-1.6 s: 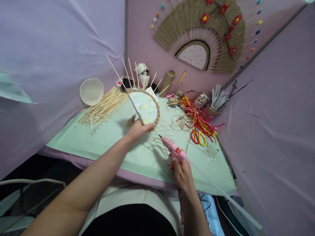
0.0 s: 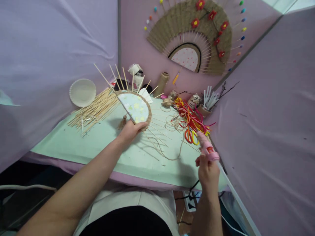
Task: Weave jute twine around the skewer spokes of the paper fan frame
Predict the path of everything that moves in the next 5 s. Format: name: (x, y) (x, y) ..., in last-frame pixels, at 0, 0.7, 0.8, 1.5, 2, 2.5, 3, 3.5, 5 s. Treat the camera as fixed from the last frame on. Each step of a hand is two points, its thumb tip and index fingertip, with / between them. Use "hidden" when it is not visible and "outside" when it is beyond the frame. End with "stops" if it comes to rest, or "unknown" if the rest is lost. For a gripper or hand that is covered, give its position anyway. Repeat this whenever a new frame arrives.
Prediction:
semicircular paper fan frame with skewer spokes: (136, 108) (138, 110) (138, 111) (139, 112) (144, 115) (151, 120) (150, 120) (139, 115) (146, 117)
pink hot glue gun: (208, 148) (206, 157) (209, 161) stops
loose jute twine: (175, 131) (175, 131) (175, 131) (177, 139) (171, 135) (170, 135) (171, 135) (173, 137) (169, 135)
left hand: (149, 122)/(147, 116) (147, 122)/(146, 119) (148, 122)/(147, 118) (148, 123)/(147, 120) (149, 125)/(150, 124) (155, 134)/(157, 133) (154, 133)/(156, 132) (147, 124)/(149, 123) (156, 131)/(156, 130)
right hand: (202, 153)/(198, 156) (198, 152)/(198, 145) (180, 148)/(179, 142) (181, 146)/(179, 148) (166, 138)/(165, 144) (166, 136)/(166, 142) (167, 137)/(166, 141) (178, 141)/(177, 141) (163, 138)/(165, 145)

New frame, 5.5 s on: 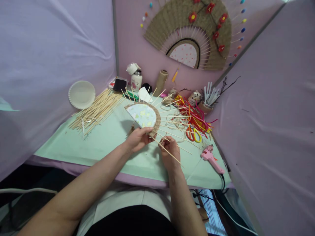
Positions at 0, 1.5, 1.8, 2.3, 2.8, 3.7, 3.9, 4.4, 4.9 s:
semicircular paper fan frame with skewer spokes: (145, 116) (150, 118) (146, 117) (150, 119) (155, 122) (150, 119) (148, 118) (149, 118) (154, 106)
loose jute twine: (169, 135) (180, 138) (184, 140) (182, 137) (178, 134) (179, 135) (180, 134) (179, 137) (179, 126)
left hand: (154, 129)/(153, 127) (152, 133)/(160, 132) (150, 129)/(156, 128) (151, 132)/(158, 131) (154, 138)/(162, 136) (151, 131)/(158, 130) (150, 130)/(157, 128) (151, 131)/(156, 128) (157, 121)/(164, 113)
right hand: (171, 138)/(164, 141) (182, 146)/(185, 142) (193, 148)/(198, 142) (187, 140)/(188, 140) (178, 136)/(177, 138) (187, 139)/(182, 137) (196, 140)/(191, 139) (190, 142)/(185, 147) (176, 137)/(180, 128)

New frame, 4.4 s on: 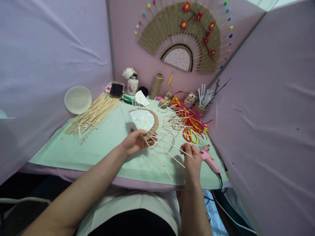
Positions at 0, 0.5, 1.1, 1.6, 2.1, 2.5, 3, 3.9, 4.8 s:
semicircular paper fan frame with skewer spokes: (145, 121) (148, 109) (145, 108) (145, 108) (152, 113) (157, 117) (152, 112) (152, 112) (153, 114)
loose jute twine: (175, 138) (175, 128) (175, 128) (178, 128) (177, 131) (179, 131) (180, 131) (183, 133) (185, 137)
left hand: (147, 133)/(152, 131) (152, 124)/(159, 115) (141, 118)/(150, 112) (142, 118)/(151, 114) (146, 124)/(155, 117) (151, 129)/(161, 124) (146, 124)/(156, 117) (145, 123)/(154, 119) (142, 124)/(155, 119)
right hand: (185, 143)/(182, 148) (172, 139)/(176, 130) (178, 136)/(179, 133) (185, 137)/(189, 135) (181, 135)/(180, 136) (185, 130)/(183, 133) (186, 135)/(186, 136) (194, 137)/(195, 136) (198, 142)/(198, 141)

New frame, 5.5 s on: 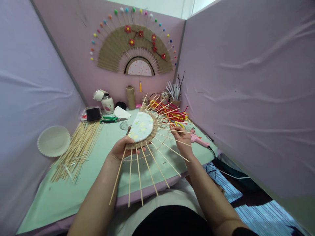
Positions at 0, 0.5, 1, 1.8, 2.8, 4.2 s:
semicircular paper fan frame with skewer spokes: (143, 128) (144, 128) (142, 126) (132, 121) (131, 119) (134, 120)
loose jute twine: (166, 128) (165, 130) (164, 131) (160, 133) (155, 135) (156, 127)
left hand: (134, 142)/(147, 130) (135, 143)/(147, 129) (135, 140)/(146, 128) (133, 132)/(137, 123) (137, 128)/(135, 123) (136, 128)/(134, 124)
right hand: (171, 129)/(171, 130) (170, 130)/(169, 131) (170, 131)/(170, 133) (178, 129)/(177, 138) (157, 142)/(159, 141) (196, 143)/(197, 138)

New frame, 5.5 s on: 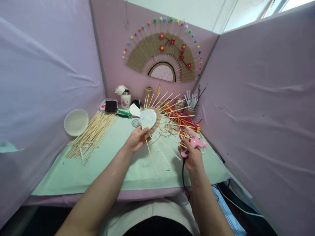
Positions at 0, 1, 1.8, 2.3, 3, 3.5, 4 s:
semicircular paper fan frame with skewer spokes: (150, 119) (153, 122) (155, 123) (156, 124) (156, 124) (154, 122) (149, 119)
pink hot glue gun: (195, 142) (180, 141) (179, 142) (179, 142) (180, 142) (186, 146) (236, 151)
loose jute twine: (172, 132) (166, 137) (166, 138) (167, 139) (167, 138) (166, 129) (166, 129)
left hand: (150, 127)/(149, 124) (154, 130)/(153, 126) (155, 131)/(155, 127) (156, 132)/(155, 128) (156, 132)/(156, 128) (155, 130)/(153, 125) (153, 132)/(147, 120)
right hand: (183, 138)/(186, 140) (167, 139)/(171, 140) (165, 141)/(169, 140) (165, 141)/(168, 142) (166, 142)/(169, 142) (171, 141)/(175, 144) (216, 141)/(220, 145)

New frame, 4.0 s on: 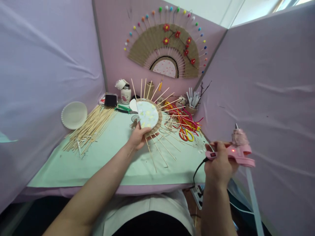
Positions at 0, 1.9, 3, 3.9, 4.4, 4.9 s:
semicircular paper fan frame with skewer spokes: (149, 115) (144, 117) (144, 116) (145, 116) (146, 116) (140, 116)
pink hot glue gun: (238, 151) hidden (179, 145) (179, 145) (179, 147) (205, 147)
left hand: (153, 129)/(147, 116) (152, 128)/(142, 116) (153, 129)/(144, 118) (154, 129)/(144, 117) (155, 130)/(145, 116) (148, 125)/(140, 115)

